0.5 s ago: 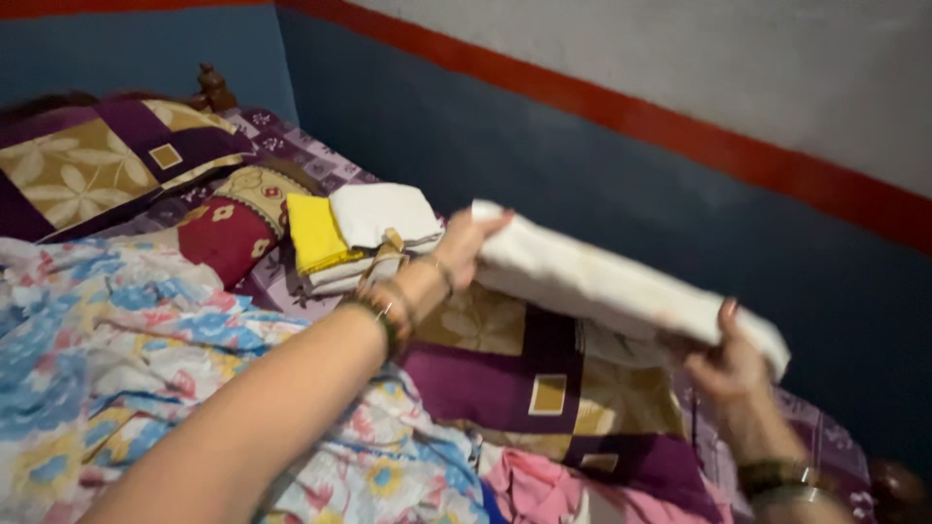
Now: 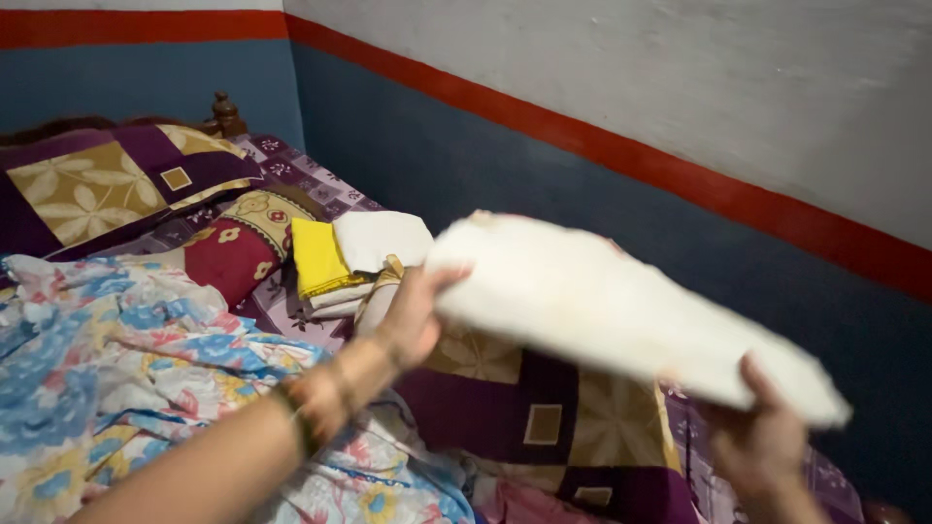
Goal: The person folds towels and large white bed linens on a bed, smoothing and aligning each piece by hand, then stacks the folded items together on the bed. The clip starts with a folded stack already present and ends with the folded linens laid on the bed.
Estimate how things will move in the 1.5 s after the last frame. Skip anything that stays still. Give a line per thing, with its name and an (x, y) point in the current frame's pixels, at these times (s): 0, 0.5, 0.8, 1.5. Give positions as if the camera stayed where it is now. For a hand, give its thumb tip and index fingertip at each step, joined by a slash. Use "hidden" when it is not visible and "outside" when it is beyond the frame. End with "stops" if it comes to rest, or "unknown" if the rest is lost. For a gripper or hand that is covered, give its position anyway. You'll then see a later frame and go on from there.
white folded linen cloth: (619, 313) (550, 409) (579, 361) (558, 347)
left hand: (461, 270)/(477, 260) (413, 411)/(424, 410) (443, 277)/(454, 282) (472, 338)/(456, 304)
right hand: (753, 357)/(735, 338) (664, 464)/(653, 454) (684, 363)/(678, 359) (591, 386)/(616, 363)

